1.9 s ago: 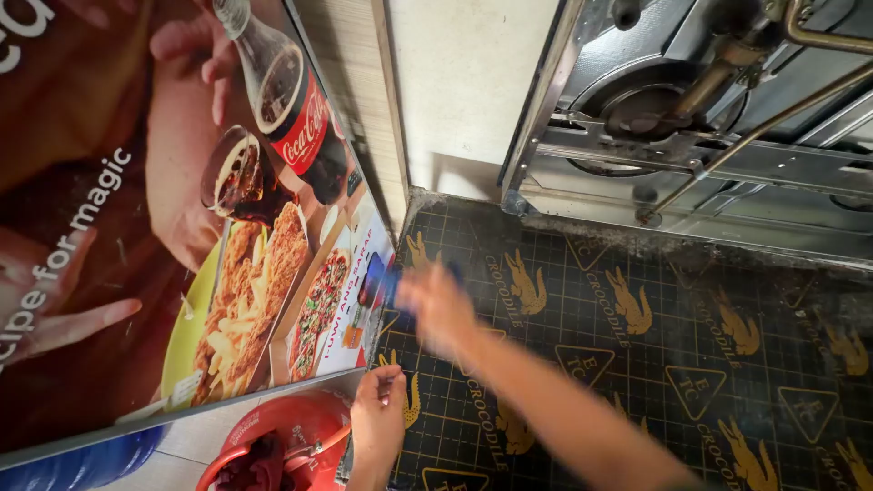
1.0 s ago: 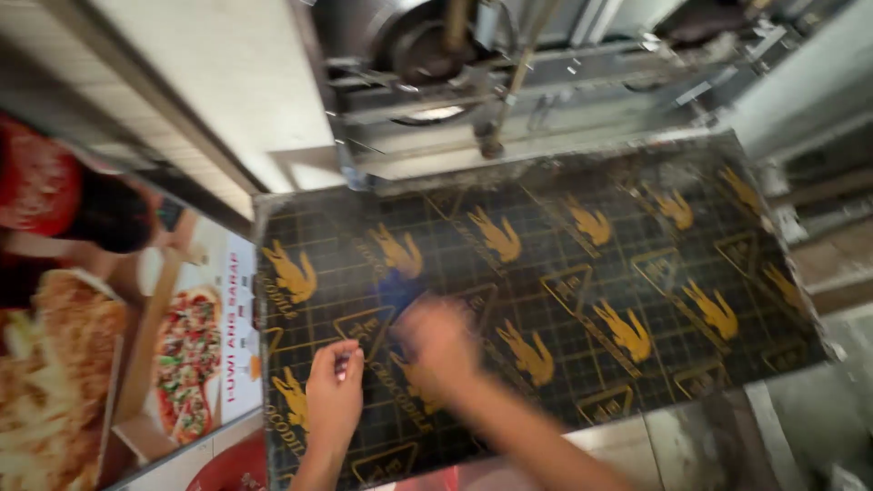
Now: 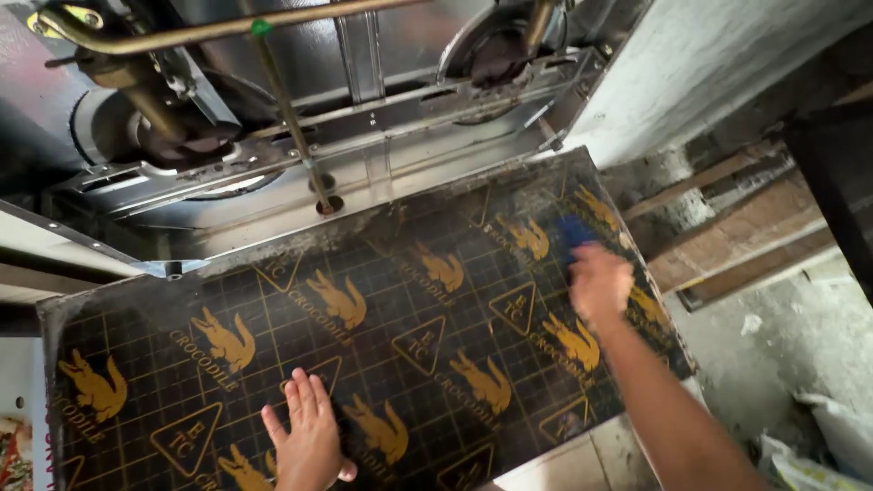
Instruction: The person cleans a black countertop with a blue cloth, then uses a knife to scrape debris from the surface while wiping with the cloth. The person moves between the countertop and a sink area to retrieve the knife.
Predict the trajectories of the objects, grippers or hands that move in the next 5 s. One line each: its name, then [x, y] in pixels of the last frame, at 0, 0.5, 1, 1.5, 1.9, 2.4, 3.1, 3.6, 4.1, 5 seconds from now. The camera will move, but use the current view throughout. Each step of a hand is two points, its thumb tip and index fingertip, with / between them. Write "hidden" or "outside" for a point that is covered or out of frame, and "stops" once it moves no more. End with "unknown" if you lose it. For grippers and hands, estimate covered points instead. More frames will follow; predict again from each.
blue cleaning cloth: [576, 239] [396, 307] [441, 295] [429, 266] [403, 229] [444, 232] [481, 265] [473, 269] [536, 258] [564, 288]
left hand: [354, 476]/[312, 380] [371, 445]/[319, 354] [393, 387]/[328, 306] [397, 380]/[327, 305] [402, 384]/[338, 315] [399, 384]/[327, 306] [304, 312]/[355, 286] [293, 343]/[344, 316] [318, 330]/[367, 308] [349, 287]/[393, 282]
right hand: [585, 261]/[582, 256] [424, 312]/[409, 312] [438, 317]/[433, 293] [436, 275]/[421, 262] [402, 232]/[391, 222] [457, 236]/[443, 224] [490, 269]/[472, 262] [477, 277]/[460, 273] [576, 268]/[560, 256] [547, 256]/[550, 245]

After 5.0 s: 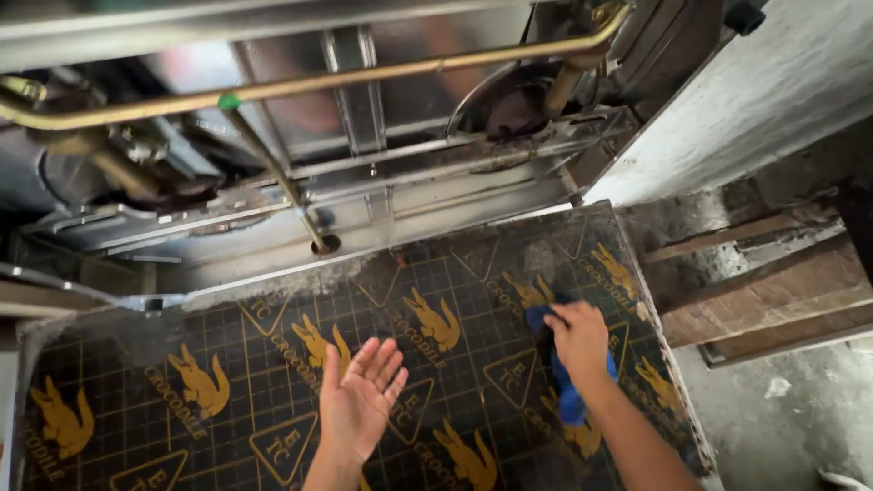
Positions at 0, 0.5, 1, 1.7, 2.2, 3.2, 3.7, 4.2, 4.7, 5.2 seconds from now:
blue cleaning cloth: [563, 357] [608, 282] [648, 285] [653, 320] [655, 331] [677, 360] [665, 356] [662, 326] [714, 342] [716, 392]
left hand: [326, 347]/[376, 340] [385, 326]/[427, 313] [405, 335]/[444, 320] [395, 378]/[433, 356] [404, 387]/[443, 365] [416, 379]/[454, 361] [433, 384]/[469, 369] [427, 363]/[462, 349] [416, 371]/[452, 355] [421, 323]/[465, 311]
right hand: [548, 318]/[552, 307] [548, 291]/[535, 284] [533, 280]/[526, 274] [533, 273]/[531, 263] [555, 282]/[552, 273] [559, 290]/[553, 278] [568, 296]/[583, 277] [523, 277]/[512, 266] [513, 311]/[505, 295] [563, 311]/[552, 303]

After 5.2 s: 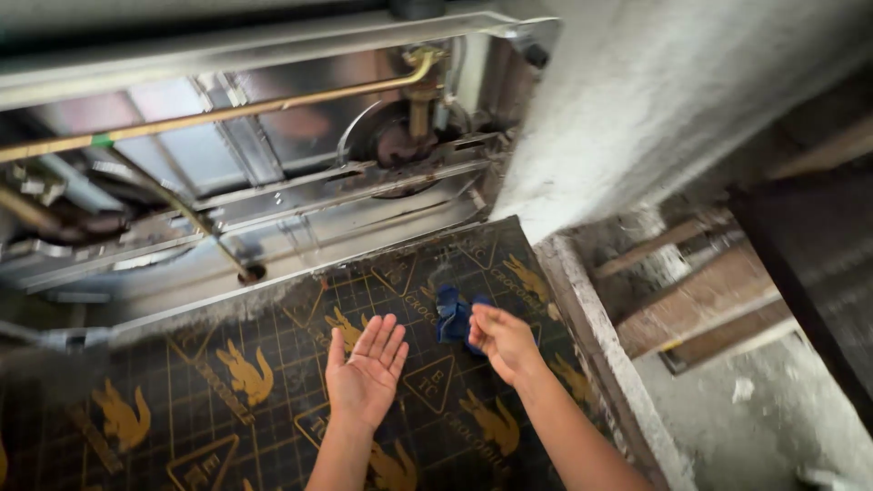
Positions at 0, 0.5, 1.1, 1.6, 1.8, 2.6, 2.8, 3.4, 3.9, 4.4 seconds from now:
left hand: [335, 329]/[380, 316] [447, 333]/[484, 368] outside unknown
right hand: [481, 313]/[473, 308] [536, 457]/[520, 432] outside unknown

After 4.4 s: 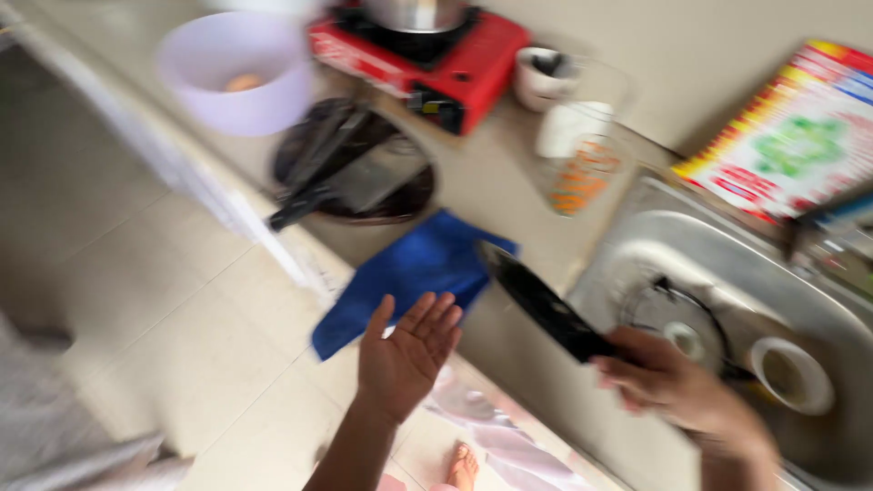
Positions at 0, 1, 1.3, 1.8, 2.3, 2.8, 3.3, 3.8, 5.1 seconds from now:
dark-bladed knife with wooden handle: [580, 338] [32, 200] outside outside outside outside outside outside outside
left hand: [388, 301]/[431, 297] outside outside outside outside outside outside stops
right hand: [602, 365]/[602, 366] [5, 190]/[3, 196] outside outside outside outside outside outside outside

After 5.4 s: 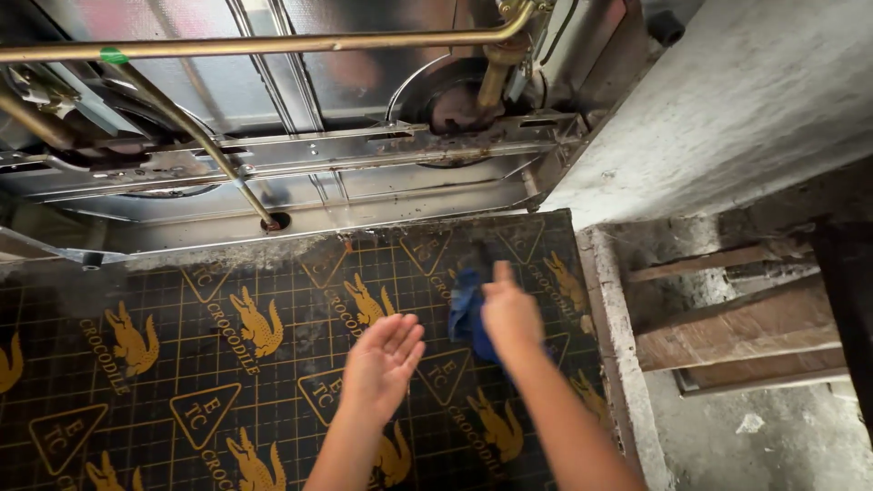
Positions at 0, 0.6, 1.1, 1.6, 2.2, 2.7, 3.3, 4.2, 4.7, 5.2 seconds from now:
blue cleaning cloth: [472, 316] [410, 330] [381, 336] [385, 344] [385, 344] [360, 351] [311, 371] [308, 359] [359, 368] [326, 384]
dark-bladed knife with wooden handle: [488, 273] [549, 273] [546, 271] [541, 268] [525, 272] [479, 279] [484, 274] [357, 283] [397, 292] [349, 299]
left hand: [386, 323]/[400, 317] [343, 318]/[347, 312] [324, 321]/[314, 309] [329, 309]/[332, 302] [305, 303]/[329, 294] [364, 359]/[357, 348] [274, 353]/[266, 332] [233, 354]/[231, 340] [300, 385]/[292, 363] [232, 375]/[230, 364]
right hand: [495, 288]/[507, 267] [539, 282]/[553, 263] [543, 281]/[553, 266] [542, 284]/[553, 266] [523, 272]/[526, 268] [474, 289]/[476, 287] [482, 283]/[497, 266] [362, 299]/[375, 279] [401, 306]/[414, 281] [350, 326]/[366, 299]

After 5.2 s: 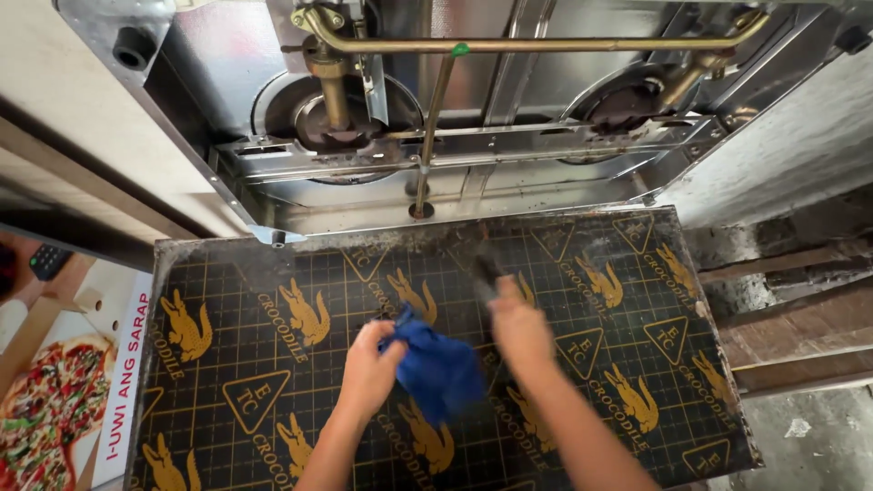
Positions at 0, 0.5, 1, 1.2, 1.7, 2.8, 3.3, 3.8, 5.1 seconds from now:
blue cleaning cloth: [434, 366] [409, 339] stops
dark-bladed knife with wooden handle: [488, 278] [506, 273] [472, 269] [486, 271] [461, 285] [452, 288] [458, 281] [416, 275] [310, 294]
left hand: [402, 341]/[394, 333] [359, 328]/[338, 315] [336, 333]/[316, 324] [347, 333]/[327, 322] [332, 343]/[318, 335] [250, 341]/[240, 333] [297, 326]/[287, 316] [279, 330]/[271, 322] [258, 361]/[250, 352]
right hand: [494, 302]/[502, 279] [504, 285]/[518, 268] [468, 281]/[482, 258] [487, 278]/[498, 259] [447, 287]/[471, 256] [444, 298]/[466, 270] [447, 287]/[474, 263] [415, 289]/[435, 266] [317, 307]/[331, 276]

